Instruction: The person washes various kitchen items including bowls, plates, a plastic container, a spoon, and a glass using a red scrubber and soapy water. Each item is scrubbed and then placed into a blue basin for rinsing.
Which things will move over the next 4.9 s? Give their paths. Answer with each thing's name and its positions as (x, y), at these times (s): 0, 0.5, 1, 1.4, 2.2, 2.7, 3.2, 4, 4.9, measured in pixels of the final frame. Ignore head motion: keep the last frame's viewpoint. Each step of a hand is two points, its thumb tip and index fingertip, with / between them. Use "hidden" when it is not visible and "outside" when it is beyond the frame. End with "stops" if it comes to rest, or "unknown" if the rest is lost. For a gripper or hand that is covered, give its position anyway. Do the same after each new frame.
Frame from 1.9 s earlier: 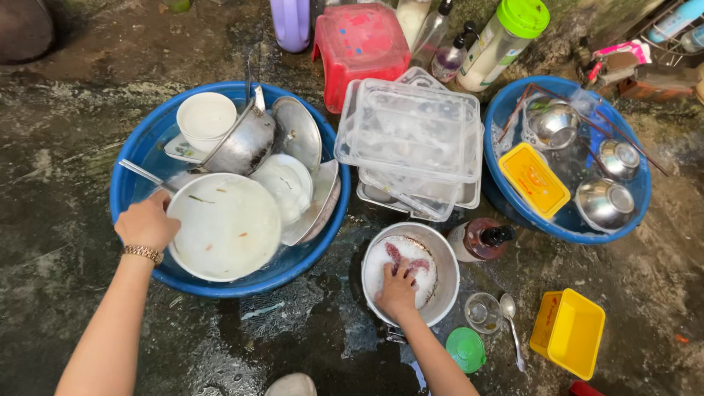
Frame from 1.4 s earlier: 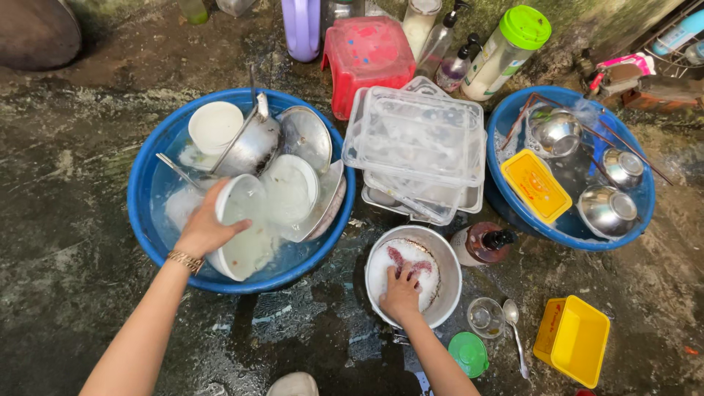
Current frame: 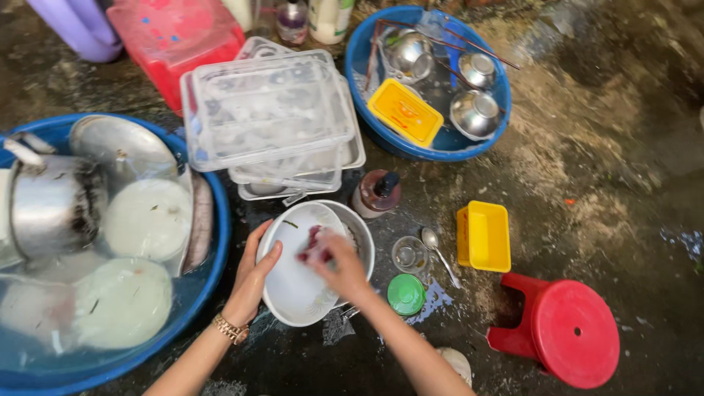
large white bowl: (303, 264) (309, 258) (311, 243) (315, 246) (323, 249) (322, 254) (324, 246) (325, 260) (338, 257)
red scrubber: (316, 246) (315, 268) (303, 251) (292, 237) (303, 231) (310, 227) (301, 226) (294, 276) hidden
left hand: (278, 246)/(272, 225) (283, 237)/(275, 223) (286, 233)/(279, 213) (297, 241)/(289, 216) (304, 243)/(293, 215) (302, 244)/(293, 215) (297, 242)/(288, 214) (305, 248)/(298, 219) (301, 254)/(304, 228)
right hand: (318, 270)/(324, 246) (296, 283)/(296, 260) (291, 264)/(283, 248) (293, 245)/(296, 228) (295, 256)/(297, 247) (311, 231)/(314, 223) (299, 236)/(298, 223) (296, 276)/(296, 259) (367, 255)/(357, 241)

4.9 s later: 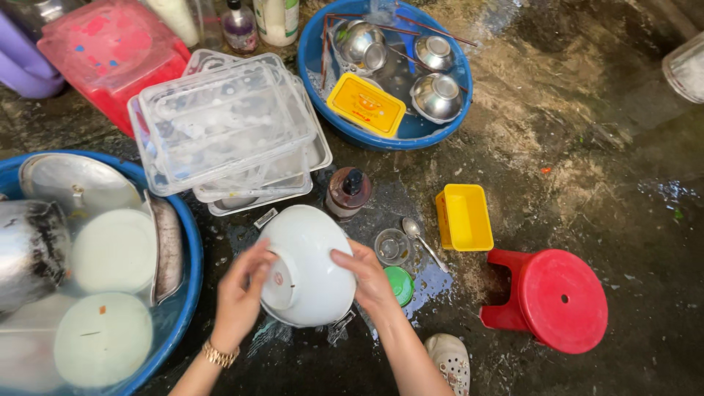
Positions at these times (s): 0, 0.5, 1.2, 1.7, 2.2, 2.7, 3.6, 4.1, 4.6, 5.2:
large white bowl: (305, 265) (268, 290) (251, 283) (248, 284) (237, 282) (250, 290) (256, 277) (280, 283) (285, 283) (262, 310)
red scrubber: hidden hidden (316, 285) (267, 270) (283, 261) (309, 275) (283, 283) (222, 297) (240, 279) (256, 248)
left hand: (266, 268)/(266, 242) (207, 270)/(230, 268) (188, 269)/(211, 267) (196, 269)/(214, 270) (197, 266)/(209, 268) (196, 275)/(214, 273) (213, 264)/(222, 275) (231, 276)/(234, 278) (249, 285)/(249, 288) (273, 285)/(275, 281)
right hand: (333, 259)/(323, 245) (323, 253)/(305, 258) (312, 280)/(310, 275) (278, 284)/(278, 263) (281, 268)/(279, 255) (305, 261)/(306, 258) (279, 277)/(279, 259) (217, 312)/(213, 282) (236, 277)/(239, 271) (243, 237)/(253, 250)

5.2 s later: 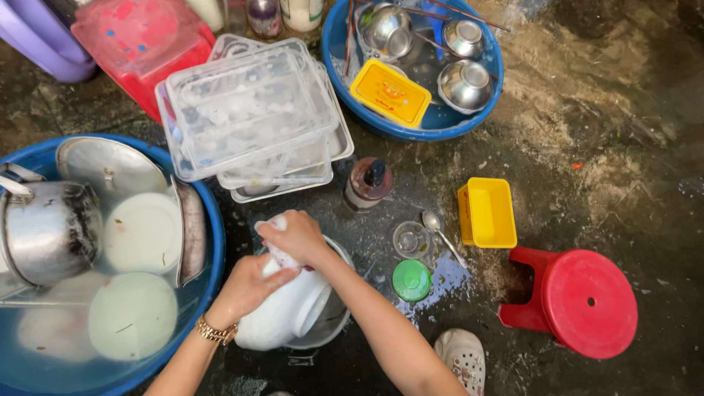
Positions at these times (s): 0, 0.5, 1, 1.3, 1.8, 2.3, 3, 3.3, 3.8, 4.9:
large white bowl: (283, 303) (275, 303) (276, 281) (278, 267) (284, 276) (292, 288) (286, 285) (291, 285) (293, 289) (281, 279)
red scrubber: (277, 240) (296, 251) (318, 284) (238, 275) (316, 255) (269, 272) (316, 284) (274, 291) (343, 281) (355, 270)
left hand: (294, 277)/(296, 274) (237, 270)/(250, 273) (219, 278)/(238, 271) (220, 278)/(245, 273) (225, 268)/(247, 262) (230, 269)/(248, 264) (228, 269)/(248, 267) (234, 270)/(251, 265) (236, 265)/(256, 265) (211, 266)/(236, 263)
right hand: (265, 229)/(273, 242) (294, 234)/(288, 237) (306, 285)/(309, 266) (223, 311)/(219, 295) (315, 243)/(308, 236) (267, 290)/(260, 271) (297, 301)/(293, 278) (259, 317)/(256, 298) (337, 280)/(340, 266) (343, 268)/(331, 265)

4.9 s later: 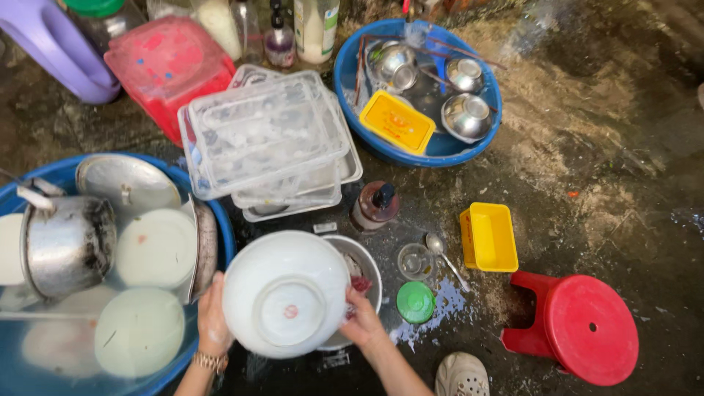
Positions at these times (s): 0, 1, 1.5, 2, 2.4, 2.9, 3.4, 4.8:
large white bowl: (286, 294) (277, 293) (274, 299) (275, 261) (414, 148) (466, 107) (418, 136) (403, 130)
red scrubber: (356, 289) (234, 300) (275, 233) (332, 297) stops
left hand: (218, 279)/(242, 277) (214, 301)/(239, 288) (226, 311)/(218, 272) (208, 278)/(220, 249) (373, 176)/(346, 136) (268, 238)/(273, 224) (241, 283)/(249, 273) (208, 317)/(218, 305)
right hand: (347, 285)/(335, 281) (251, 323)/(226, 292) (268, 257)/(273, 253) (351, 276)/(331, 249) (439, 199)/(426, 187) (484, 131)/(502, 117) (452, 139)/(454, 135) (403, 165)/(414, 165)

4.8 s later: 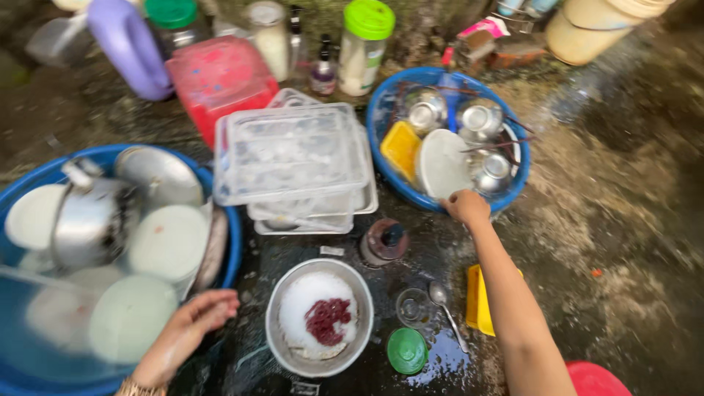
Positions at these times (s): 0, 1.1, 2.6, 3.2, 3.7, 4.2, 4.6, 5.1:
large white bowl: (445, 165) (462, 167) stops
red scrubber: (327, 320) (310, 309) (312, 324) (314, 294) (346, 295) (306, 302) (305, 294) (343, 297)
small white bowl with floral print: (133, 319) (147, 306) (243, 302) (330, 306) (328, 302) (327, 296) (332, 301) (330, 309)
left hand: (219, 309)/(231, 299) (127, 310)/(125, 290) (212, 290)/(219, 273) (298, 285)/(317, 295) (299, 281)/(312, 285) (297, 275)/(315, 283) (302, 275)/(311, 277) (319, 307)/(320, 301)
right hand: (439, 200)/(450, 202) (315, 322)/(303, 300) (303, 326)/(299, 310) (323, 316)/(320, 286) (323, 321)/(324, 306) (312, 315)/(312, 299) (304, 307)/(310, 295) (345, 310)/(347, 299)

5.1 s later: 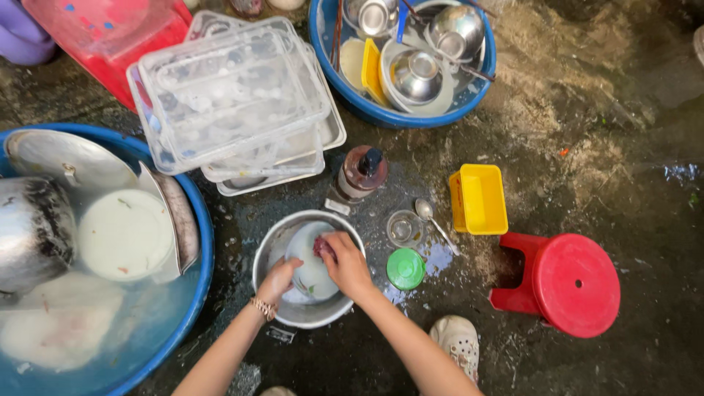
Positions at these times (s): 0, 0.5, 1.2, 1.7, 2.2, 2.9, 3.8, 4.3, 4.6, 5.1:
red scrubber: (323, 246) (308, 294) (319, 253) (278, 263) (288, 240) hidden (302, 259) (262, 235) (310, 258) (306, 227)
small white bowl with floral print: (312, 262) (283, 264) (312, 259) (296, 244) (313, 252) (294, 257) (278, 256) (268, 271) (266, 262) (271, 262)
left hand: (300, 262)/(300, 255) (269, 270)/(267, 231) (293, 249)/(287, 238) (260, 236)/(268, 235) (275, 239)/(285, 243) (266, 256)/(268, 245) (235, 244)/(254, 247) (245, 248)/(260, 251) (221, 254)/(245, 252) (219, 248)/(242, 242)
right hand: (328, 259)/(328, 248) (316, 288)/(305, 280) (321, 270)/(323, 252) (277, 269)/(267, 248) (286, 255)/(283, 233) (332, 232)/(321, 230) (301, 258)/(302, 244) (259, 242)/(258, 234) (304, 256)/(304, 243) (310, 206)/(293, 208)

